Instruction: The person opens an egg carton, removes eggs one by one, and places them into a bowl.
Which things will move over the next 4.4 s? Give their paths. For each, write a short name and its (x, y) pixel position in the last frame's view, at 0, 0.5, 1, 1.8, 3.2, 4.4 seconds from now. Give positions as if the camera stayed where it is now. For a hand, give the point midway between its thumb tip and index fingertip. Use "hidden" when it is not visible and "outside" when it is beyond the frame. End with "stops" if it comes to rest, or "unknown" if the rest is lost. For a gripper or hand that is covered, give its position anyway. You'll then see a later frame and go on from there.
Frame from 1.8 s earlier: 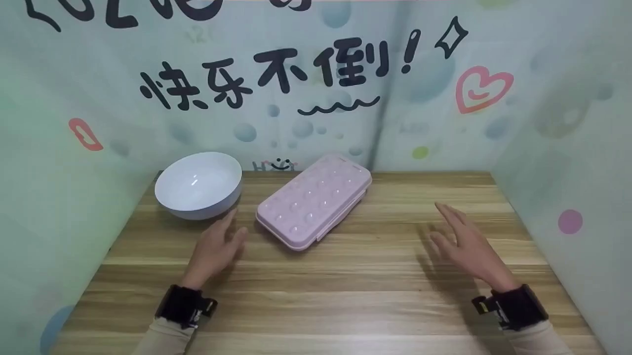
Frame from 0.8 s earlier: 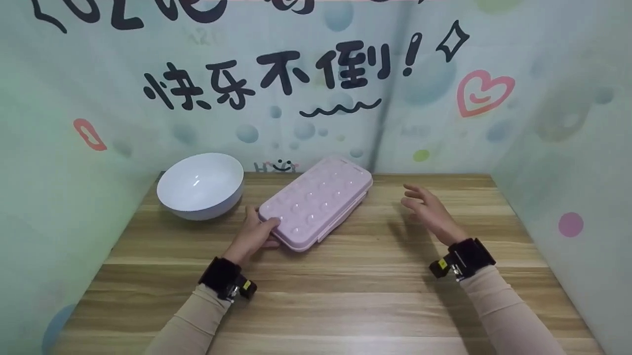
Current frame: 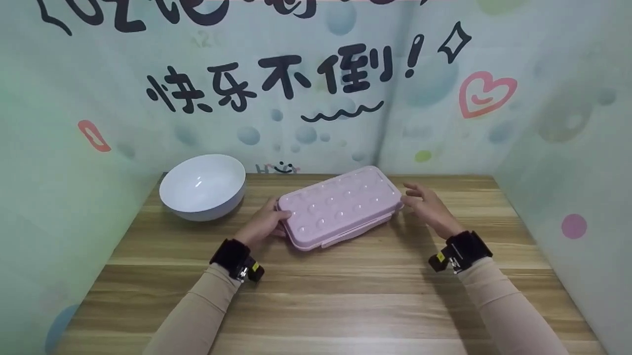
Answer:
pink plastic egg carton: (340, 207) (365, 205) (381, 202) (389, 201) stops
left hand: (286, 197) (308, 183) (322, 179) (332, 175) (237, 163) (165, 188)
right hand: (402, 184) (417, 187) (433, 192) (444, 194) (415, 173) (363, 190)

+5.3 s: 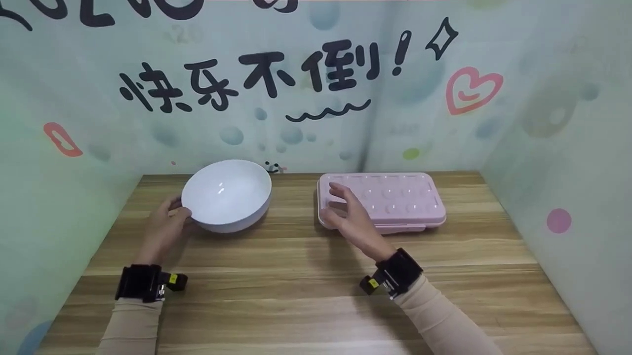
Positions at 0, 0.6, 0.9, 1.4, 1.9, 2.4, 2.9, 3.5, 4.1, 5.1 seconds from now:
white bowl: (227, 195) (254, 202) (263, 208) (266, 211) stops
left hand: (186, 193) (213, 198) (221, 202) (224, 205) (249, 187) (335, 206) (352, 209) (357, 202) (359, 202) (355, 213)
right hand: (324, 192) (303, 201) (303, 204) (305, 209) (337, 204) (391, 205) (400, 213) (401, 204) (400, 205) (394, 208)

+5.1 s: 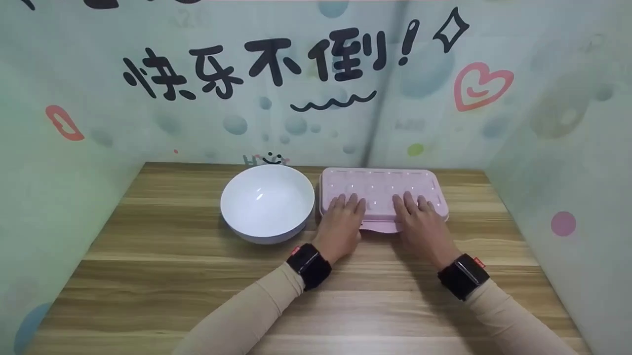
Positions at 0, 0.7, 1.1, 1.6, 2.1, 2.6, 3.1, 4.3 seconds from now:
pink plastic egg carton: (383, 198) (384, 194) (384, 192) (383, 190) (383, 184) stops
left hand: (358, 205) (333, 206) (333, 211) (329, 216) (324, 211) stops
right hand: (397, 201) (405, 184) (420, 164) (432, 144) (438, 125) (438, 115) (437, 114) (435, 124)

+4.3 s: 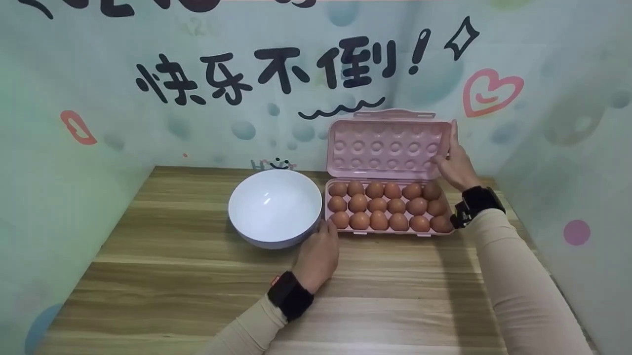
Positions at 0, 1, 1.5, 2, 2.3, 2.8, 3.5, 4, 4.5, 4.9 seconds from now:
brown egg: (340, 220) (340, 220) (340, 220) (340, 220) (340, 220) (340, 220) (342, 221) (341, 220) (342, 219) (346, 195)
left hand: (329, 222) (331, 224) (331, 223) (331, 224) (333, 225) (320, 187) (288, 178) (286, 178) (287, 176) (304, 172)
right hand: (444, 132) (444, 133) (444, 139) (440, 144) (450, 144) (383, 190) (340, 214) (336, 212) (337, 207) (347, 186)

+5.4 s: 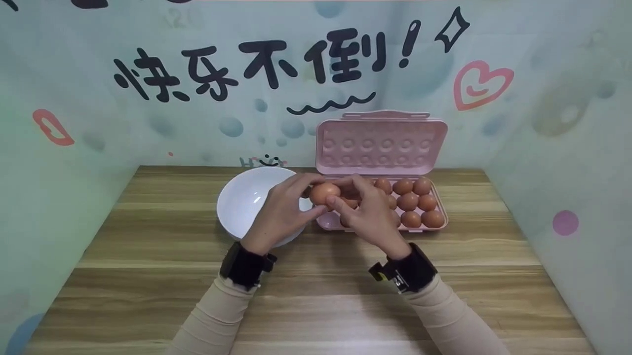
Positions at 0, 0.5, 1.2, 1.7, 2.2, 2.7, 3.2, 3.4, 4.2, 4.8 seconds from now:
brown egg: (325, 194) (305, 189) (259, 201) (252, 216) (253, 225) (257, 224) hidden hidden hidden hidden
brown egg: (347, 221) (347, 221) (347, 221) (347, 221) (347, 221) (347, 221) (347, 221) (350, 219) (349, 219) (343, 197)
left hand: (327, 187) (306, 183) (258, 197) (250, 209) (252, 217) (254, 215) (286, 193) (303, 197) (314, 202) (323, 192)
right hand: (328, 183) (328, 184) (350, 199) (351, 203) (355, 203) (356, 203) (352, 206) (348, 210) (348, 211) (341, 185)

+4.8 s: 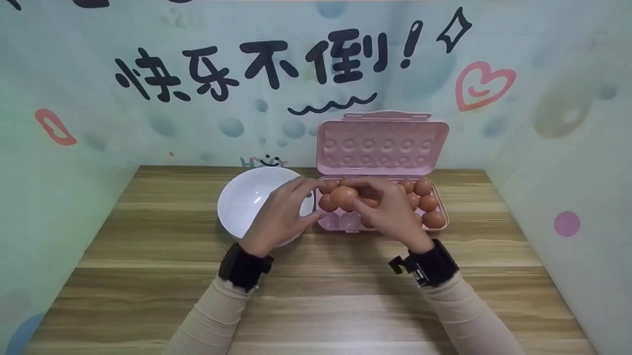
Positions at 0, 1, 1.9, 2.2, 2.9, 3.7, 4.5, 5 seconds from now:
brown egg: (344, 197) (312, 198) (258, 203) (252, 215) (253, 222) hidden (258, 215) (258, 215)
left hand: (324, 193) (314, 191) (259, 199) (252, 208) (252, 213) (294, 206) (320, 207) (321, 206)
right hand: (342, 185) (345, 186) (346, 194) (348, 194) (355, 197) (367, 211) (368, 210) (366, 205)

